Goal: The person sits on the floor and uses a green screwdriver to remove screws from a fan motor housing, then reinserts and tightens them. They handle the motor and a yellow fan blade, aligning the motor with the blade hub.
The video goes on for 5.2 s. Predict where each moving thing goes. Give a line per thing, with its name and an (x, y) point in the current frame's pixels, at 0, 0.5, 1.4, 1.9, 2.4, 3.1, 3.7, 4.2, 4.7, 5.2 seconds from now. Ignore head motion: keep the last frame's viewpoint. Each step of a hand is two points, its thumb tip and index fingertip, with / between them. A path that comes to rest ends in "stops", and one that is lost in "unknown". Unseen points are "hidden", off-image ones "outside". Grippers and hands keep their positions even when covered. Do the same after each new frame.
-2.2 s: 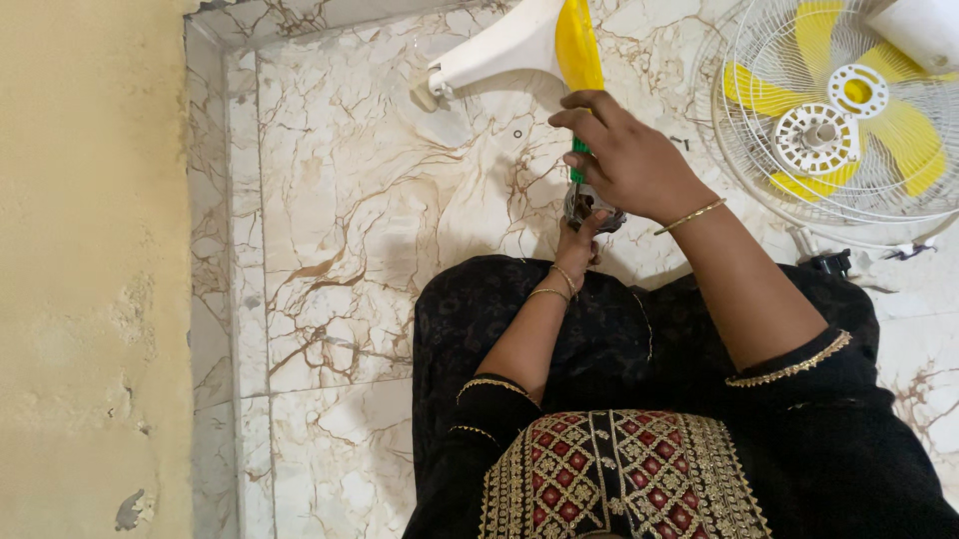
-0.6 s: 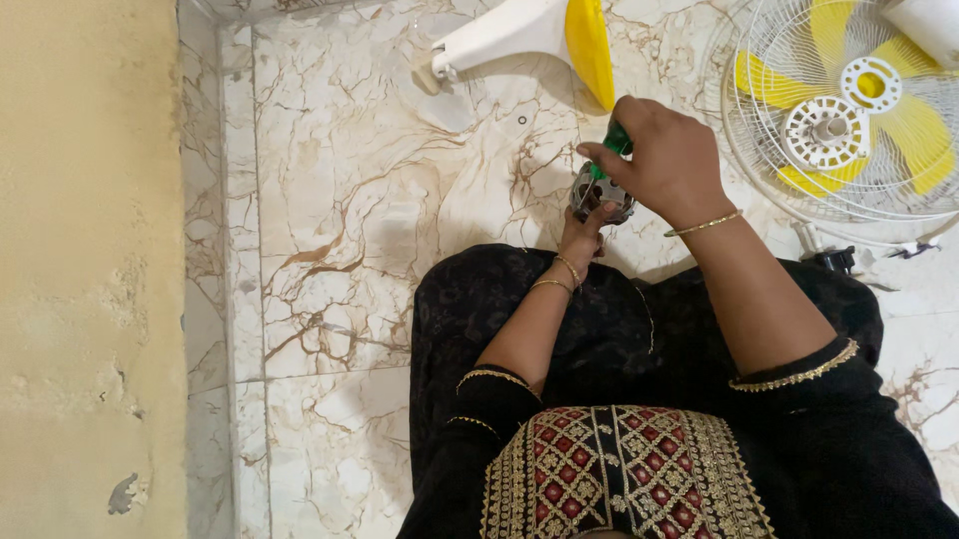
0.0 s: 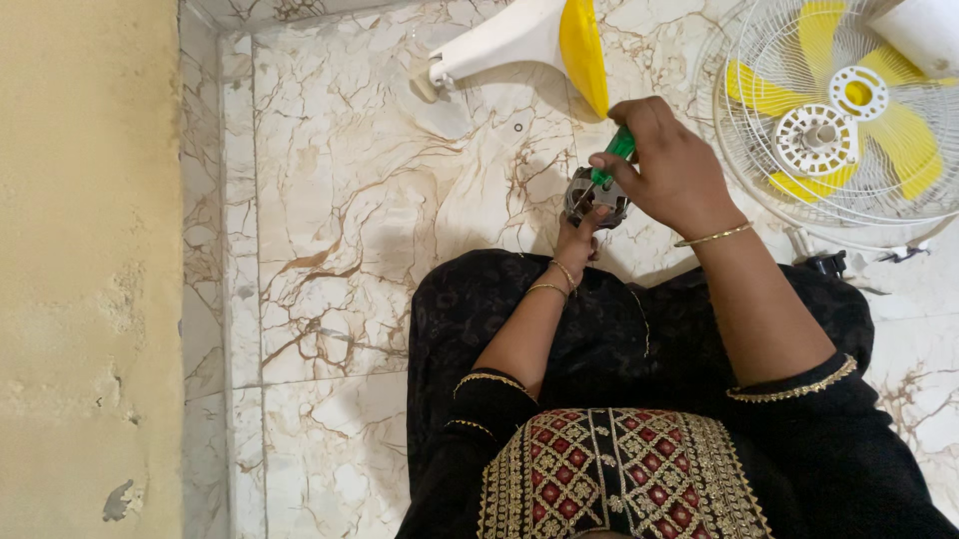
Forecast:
green-handled screwdriver: (602, 174) (610, 177) (609, 173) (621, 183) (702, 161) (610, 230) (614, 271) stops
grey metal fan motor: (595, 199) (593, 197) (587, 196) (582, 198) (555, 193) (429, 217) (454, 193) (437, 201) (425, 206) (427, 206)
yellow and white fan base: (533, 34) (533, 34) (533, 34) (533, 34) (533, 34) (533, 34) (539, 29) (693, 25) (630, 138) (582, 189)
left hand: (605, 209)/(593, 211) (602, 207)/(593, 211) (598, 203)/(586, 209) (589, 202)/(584, 208) (537, 204)/(572, 208) (407, 276)/(466, 216) (429, 235)/(474, 195) (411, 242)/(466, 195) (406, 255)/(453, 197) (402, 256)/(461, 200)
right hand: (591, 162)/(619, 131) (602, 172)/(618, 134) (595, 168)/(591, 134) (575, 167)/(609, 148) (717, 141)/(715, 146) (619, 234)/(629, 214) (569, 78)/(599, 51) (688, 98)/(700, 83) (653, 170)/(639, 159) (627, 204)/(608, 205)

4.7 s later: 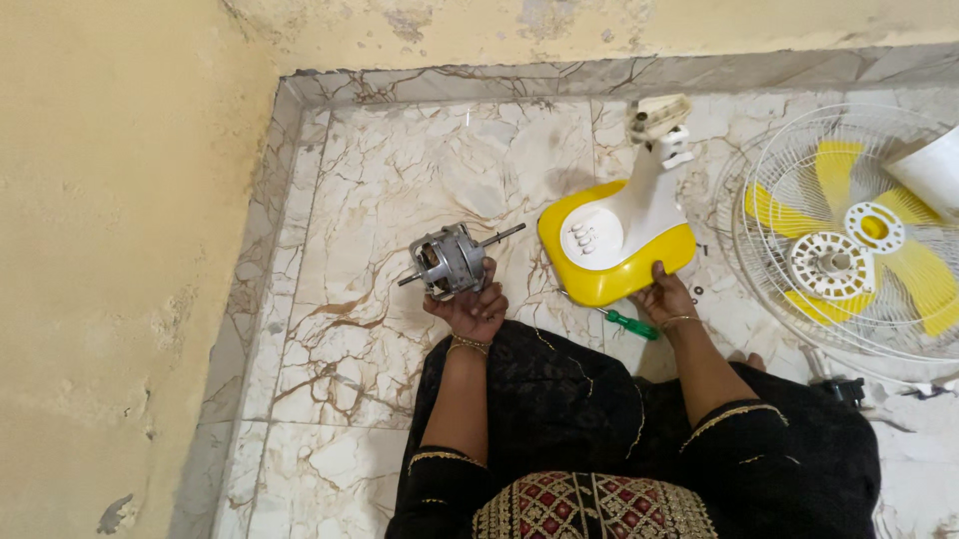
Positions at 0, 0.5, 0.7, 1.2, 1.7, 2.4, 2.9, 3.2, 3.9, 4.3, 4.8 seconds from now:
grey metal fan motor: (450, 262) (451, 262) (456, 265) (416, 280) (543, 271) (608, 259) (632, 282) (623, 294) (594, 282) (570, 279) (510, 185)
yellow and white fan base: (629, 228) (586, 265) (583, 273) (570, 268) (507, 332) stops
left hand: (425, 302)/(474, 258) (422, 302)/(481, 261) (423, 302)/(489, 280) (396, 340)/(450, 257) (485, 307)/(585, 299) (541, 266)/(634, 305) (562, 288)/(594, 266) (572, 316)/(591, 261) (560, 284)/(565, 247) (526, 274)/(564, 251) (468, 199)/(472, 144)
right hand: (657, 260)/(646, 250) (632, 287)/(616, 288) (625, 292)/(611, 293) (604, 281)/(610, 298) (631, 284)/(565, 214) (665, 243)/(626, 215) (697, 280)/(658, 247) (692, 304)/(647, 263) (659, 245)/(612, 229) (619, 264)/(602, 208) (636, 280)/(651, 184)

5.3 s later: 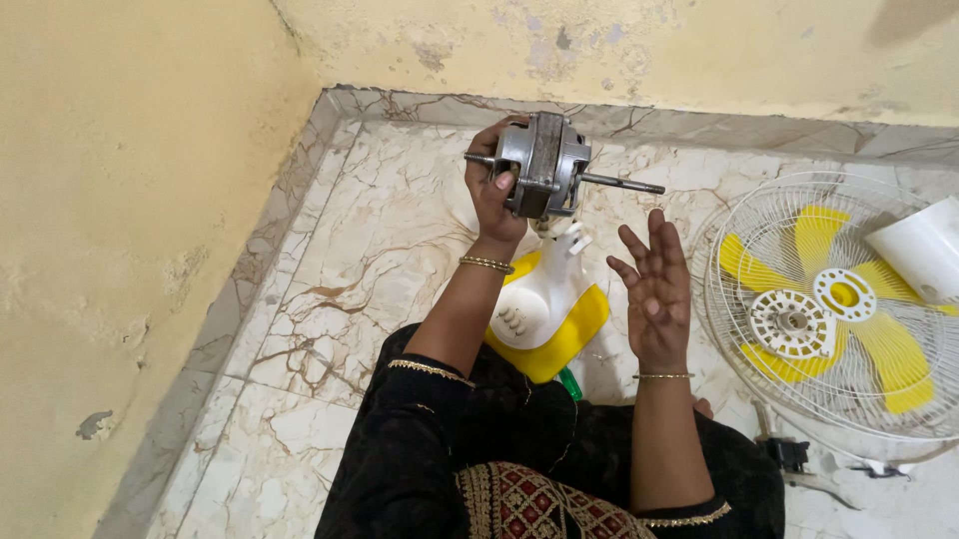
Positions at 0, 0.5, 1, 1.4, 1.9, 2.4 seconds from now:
grey metal fan motor: (541, 166) (543, 169) (525, 183) (529, 176) (560, 173) (590, 199)
left hand: (507, 177)/(509, 130) (513, 179)/(507, 136) (507, 198)/(486, 163) (497, 186)/(496, 146) (516, 150)/(547, 148) (547, 180)/(574, 172)
right hand: (647, 300)/(666, 220) (636, 293)/(631, 231) (632, 291)/(625, 237) (623, 285)/(616, 238) (643, 265)/(657, 250) (560, 213)/(575, 169)

